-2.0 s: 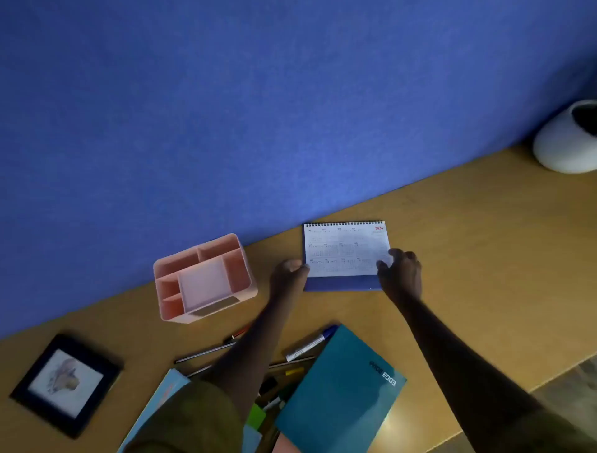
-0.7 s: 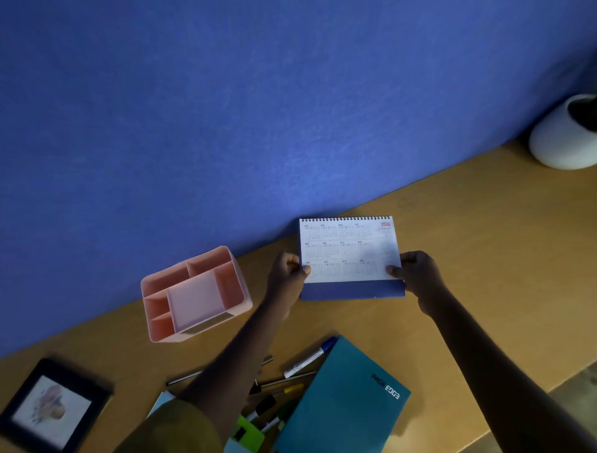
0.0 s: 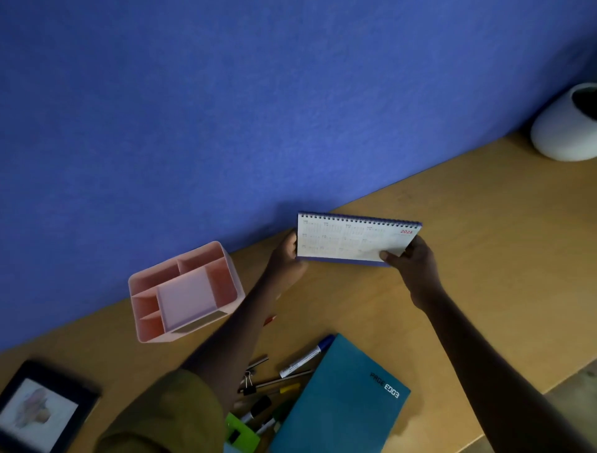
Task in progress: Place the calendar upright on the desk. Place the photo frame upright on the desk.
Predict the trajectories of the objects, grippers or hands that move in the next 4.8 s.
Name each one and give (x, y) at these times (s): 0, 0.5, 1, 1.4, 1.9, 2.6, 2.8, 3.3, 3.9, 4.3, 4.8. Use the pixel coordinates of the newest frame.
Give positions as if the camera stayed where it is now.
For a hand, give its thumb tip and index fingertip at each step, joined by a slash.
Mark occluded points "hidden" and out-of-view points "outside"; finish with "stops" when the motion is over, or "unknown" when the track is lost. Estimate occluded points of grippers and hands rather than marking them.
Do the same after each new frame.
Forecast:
white spiral desk calendar: (353, 239) (360, 222) (364, 219) (365, 220) (364, 207) stops
black photo frame with flower picture: (37, 415) (37, 415) (37, 415) (37, 415) (37, 415) (37, 415) (37, 415) (37, 415) (35, 415) (34, 418) (20, 405)
left hand: (306, 263)/(315, 236) (310, 257)/(310, 222) (310, 255)/(310, 223) (312, 245)/(312, 222) (294, 241)/(293, 228) (180, 385)/(208, 406) (114, 441)/(144, 447) outside outside outside outside
right hand: (383, 257)/(391, 239) (375, 251)/(385, 230) (375, 250)/(386, 225) (381, 250)/(397, 226) (409, 247)/(428, 233) (279, 367)/(279, 368) (222, 396)/(218, 401) (94, 430)/(88, 433) (83, 404)/(76, 385) (76, 408)/(71, 385) (12, 406)/(16, 384)

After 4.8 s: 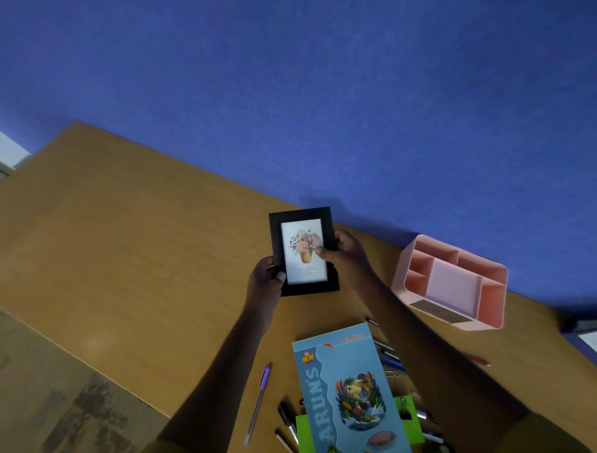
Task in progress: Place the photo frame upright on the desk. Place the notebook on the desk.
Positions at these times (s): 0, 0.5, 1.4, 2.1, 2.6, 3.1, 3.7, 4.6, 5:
black photo frame with flower picture: (304, 251) (291, 238) (288, 225) (282, 222) stops
left hand: (281, 280)/(283, 262) (266, 265)/(270, 247) (265, 248)/(272, 232) (251, 288)/(240, 273) (313, 404)/(309, 385) outside outside outside outside
right hand: (315, 251)/(320, 239) (308, 206)/(292, 213) (306, 186)/(302, 187) (331, 222)/(330, 226) (398, 410)/(392, 411) outside outside outside outside

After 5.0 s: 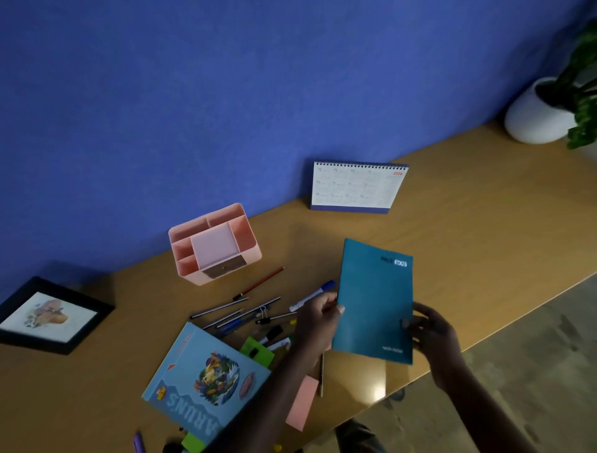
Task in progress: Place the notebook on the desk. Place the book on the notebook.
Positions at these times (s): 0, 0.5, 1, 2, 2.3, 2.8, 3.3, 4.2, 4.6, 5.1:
teal notebook: (375, 301) (399, 269) (400, 264) (395, 266) (395, 266) (395, 266) (395, 266) hidden hidden hidden
light blue illustrated book: (206, 383) (206, 383) (206, 383) (214, 384) (214, 384) (213, 380) (278, 318) (404, 269) stops
left hand: (338, 306)/(338, 296) (381, 301)/(380, 289) (385, 294)/(373, 279) (191, 404)/(184, 399) (183, 410)/(180, 411) (169, 407)/(171, 396) (238, 340)/(237, 324) (389, 276)/(380, 260) (382, 277)/(367, 267) (388, 290)/(377, 279)
right hand: (405, 329)/(408, 311) (433, 276)/(424, 259) (430, 269)/(431, 256) (245, 348)/(247, 344) (228, 351)/(230, 351) (229, 344)/(227, 347) (305, 293)/(299, 288) (432, 257)/(427, 252) (426, 262)/(431, 253) (427, 314)/(438, 260)

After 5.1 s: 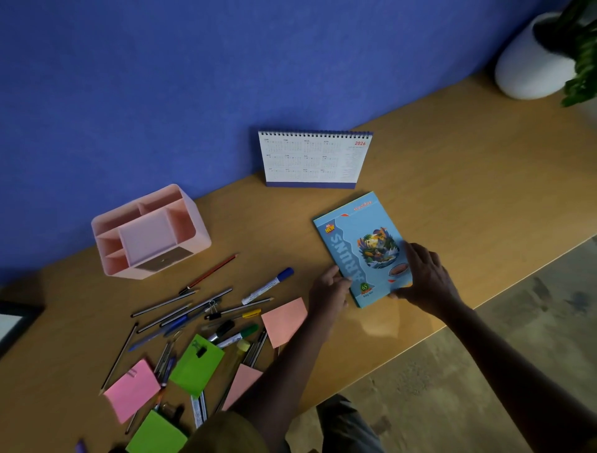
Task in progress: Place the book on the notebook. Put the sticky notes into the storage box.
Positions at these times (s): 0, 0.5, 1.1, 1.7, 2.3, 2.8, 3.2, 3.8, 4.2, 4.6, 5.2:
light blue illustrated book: (367, 248) (367, 248) (367, 248) (375, 235) stops
light pink sticky note pad: (285, 322) (285, 322) (285, 322) (285, 322) (275, 325) (269, 334) (172, 298) (68, 216) (104, 223) (114, 225) (108, 229)
left hand: (348, 279)/(338, 264) (348, 278)/(335, 261) (350, 281)/(338, 267) (266, 317)/(261, 292) (228, 345)/(230, 328) (229, 340)/(229, 325) (143, 306)/(143, 299) (36, 216)/(45, 215) (77, 226)/(84, 228) (89, 229)/(92, 229) (61, 315)/(63, 312)
right hand: (391, 300)/(406, 241) (388, 301)/(405, 244) (388, 307)/(406, 242) (285, 323)/(288, 273) (273, 344)/(268, 303) (269, 318)/(256, 321) (190, 278)/(179, 276) (90, 195)/(92, 195) (123, 210)/(124, 212) (130, 213)/(133, 207) (123, 274)/(122, 264)

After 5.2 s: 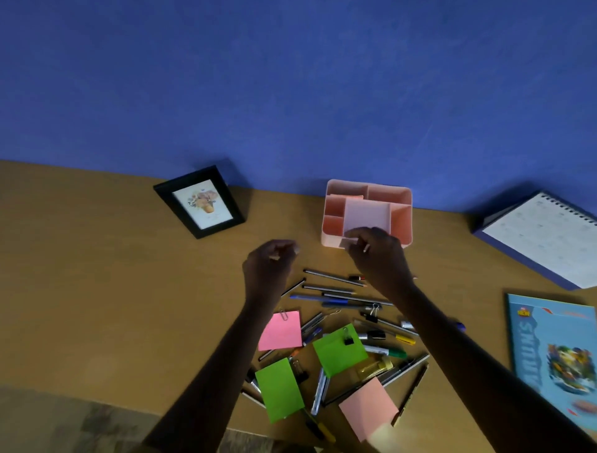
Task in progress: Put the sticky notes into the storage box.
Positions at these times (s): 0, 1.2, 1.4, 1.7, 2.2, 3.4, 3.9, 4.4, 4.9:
bright pink sticky note pad: (281, 331) (288, 328) (302, 324) (317, 316) (331, 278) (347, 195) stops
left hand: (294, 248)/(296, 246) (260, 333)/(261, 322) (267, 333)/(268, 322) (300, 310)/(298, 293) (316, 265)/(322, 262) (332, 196)/(330, 192) (331, 186)/(330, 181) (325, 289)/(330, 288) (333, 328)/(332, 320)
right hand: (349, 245)/(350, 236) (306, 321)/(304, 316) (315, 316)/(315, 313) (326, 305)/(325, 303) (349, 271)/(347, 270) (367, 192)/(364, 189) (364, 195)/(364, 184) (374, 279)/(380, 263) (353, 383)/(350, 386)

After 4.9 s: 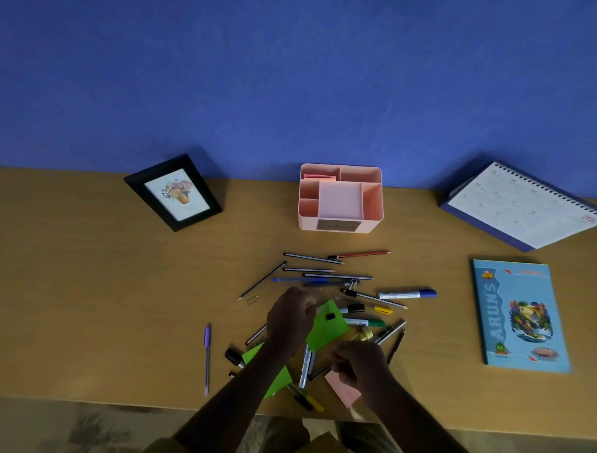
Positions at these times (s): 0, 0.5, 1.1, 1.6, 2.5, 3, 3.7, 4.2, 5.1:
green sticky note pad: (326, 325) (326, 319) (327, 315) (332, 309) (326, 162) (324, 166) (318, 175) stops
left hand: (315, 304)/(313, 298) (314, 307)/(315, 307) (314, 306)/(314, 305) (325, 287)/(326, 275) (309, 160)/(311, 156) (311, 158)/(310, 159) (301, 171)/(303, 170) (272, 244)/(274, 241) (250, 380)/(253, 385)
right hand: (337, 353)/(333, 356) (332, 340)/(333, 343) (326, 331)/(327, 337) (342, 319)/(346, 326) (352, 156)/(350, 157) (344, 158)/(340, 162) (335, 175)/(335, 174) (320, 244)/(319, 240) (287, 368)/(287, 363)

